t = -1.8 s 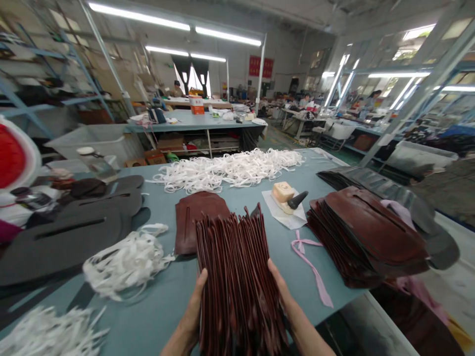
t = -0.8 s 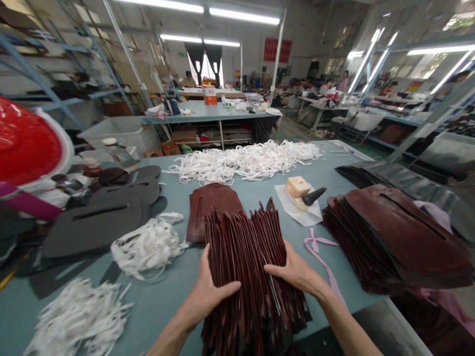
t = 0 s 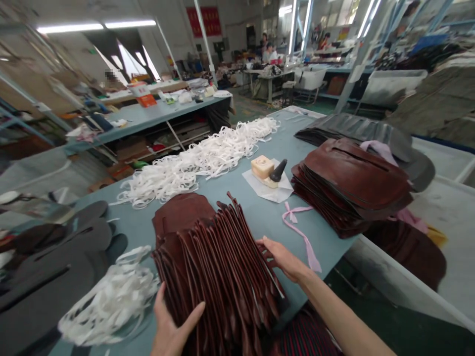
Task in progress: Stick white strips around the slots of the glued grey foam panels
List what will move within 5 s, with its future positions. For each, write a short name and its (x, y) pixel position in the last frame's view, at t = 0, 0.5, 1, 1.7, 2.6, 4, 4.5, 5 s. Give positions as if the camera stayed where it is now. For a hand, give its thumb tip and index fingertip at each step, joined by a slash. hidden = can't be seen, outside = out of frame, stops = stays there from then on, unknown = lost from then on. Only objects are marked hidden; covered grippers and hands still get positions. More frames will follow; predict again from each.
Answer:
large stack of brown leather and grey foam panels: (219, 277) (219, 270) (221, 275) (221, 280) (223, 282) (219, 291) (217, 294) (215, 296)
right hand: (265, 237)/(252, 246) (257, 240)/(253, 222) (252, 242)/(246, 233) (255, 250)/(248, 231) (249, 255)/(247, 252) (238, 272)/(242, 264) (235, 270)/(240, 264) (237, 278)/(235, 260)

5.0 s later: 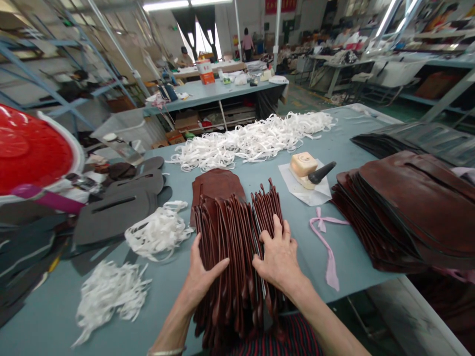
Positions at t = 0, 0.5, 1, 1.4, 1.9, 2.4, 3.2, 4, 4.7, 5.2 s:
large stack of brown leather and grey foam panels: (237, 262) (234, 260) (236, 260) (237, 260) (237, 260) (236, 260) (240, 260) (242, 259) (247, 258) (247, 259)
left hand: (225, 257)/(199, 235) (223, 257)/(198, 235) (222, 258)/(196, 235) (220, 258)/(196, 235) (219, 259)/(194, 236) (219, 260)/(194, 236) (217, 260)/(193, 237) (214, 261)/(193, 237) (207, 255)/(193, 237) (206, 258)/(194, 237)
right hand: (259, 256)/(261, 240) (250, 249)/(254, 248) (244, 250)/(251, 244) (245, 247)/(249, 246) (247, 252)/(250, 242) (233, 256)/(244, 247) (231, 256)/(235, 250) (233, 258)/(230, 242) (225, 261)/(232, 249) (213, 255)/(232, 248)

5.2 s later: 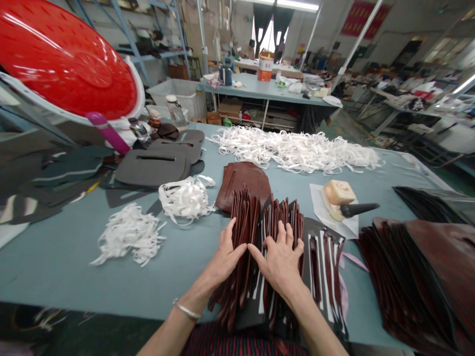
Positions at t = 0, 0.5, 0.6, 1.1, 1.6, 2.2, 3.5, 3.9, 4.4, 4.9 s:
large stack of brown leather and grey foam panels: (282, 262) (280, 261) (280, 261) (283, 265) (280, 268) (279, 269) (277, 269) stops
small stack of brown leather panels: (237, 247) (234, 249) (234, 249) (234, 249) (234, 252) hidden (229, 249) (229, 249) (230, 245) (226, 236)
right hand: (252, 244)/(265, 245) (251, 248)/(263, 240) (251, 248)/(263, 239) (254, 241)/(262, 245) (253, 247)/(264, 243) (255, 247)/(259, 240) (257, 250)/(258, 235) (243, 246)/(253, 239) stops

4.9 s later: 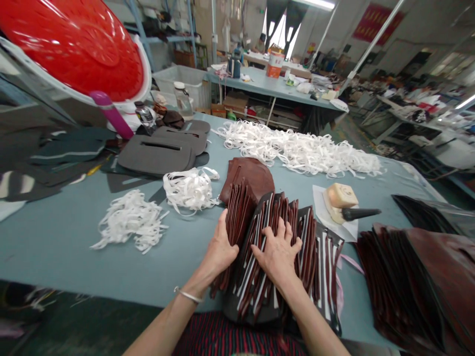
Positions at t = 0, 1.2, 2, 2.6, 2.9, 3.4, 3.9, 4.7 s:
small stack of brown leather panels: (235, 229) (235, 244) (233, 244) (219, 243) (222, 246) (226, 246) (226, 246) (237, 242)
left hand: (236, 245)/(226, 211) (244, 252)/(236, 224) (238, 251)/(234, 226) (223, 244)/(221, 228) (229, 244)/(227, 229) (233, 245)/(231, 231) (232, 245)/(230, 231) (247, 245)/(239, 226)
right hand: (256, 246)/(264, 235) (261, 244)/(266, 234) (253, 243)/(261, 232) (255, 241)/(256, 238) (241, 237)/(254, 236) (246, 242)/(256, 236) (249, 242)/(257, 235) (254, 233)/(252, 237)

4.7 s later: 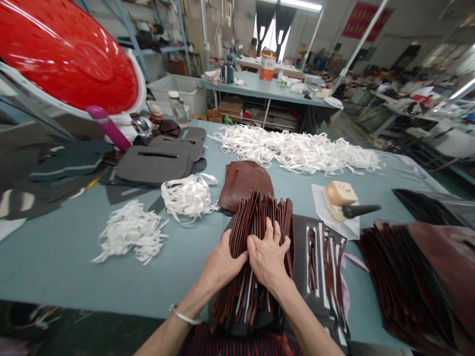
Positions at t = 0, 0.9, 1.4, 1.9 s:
large stack of brown leather and grey foam panels: (281, 267) (291, 264) (310, 265) (295, 271)
small stack of brown leather panels: (237, 247) (225, 171) (246, 189) (246, 189)
left hand: (246, 250)/(237, 232) (221, 165)/(215, 155) (249, 238)/(239, 233) (272, 244)/(260, 237)
right hand: (252, 238)/(251, 241) (253, 253)/(255, 241) (273, 252)/(280, 234) (343, 277)/(344, 280)

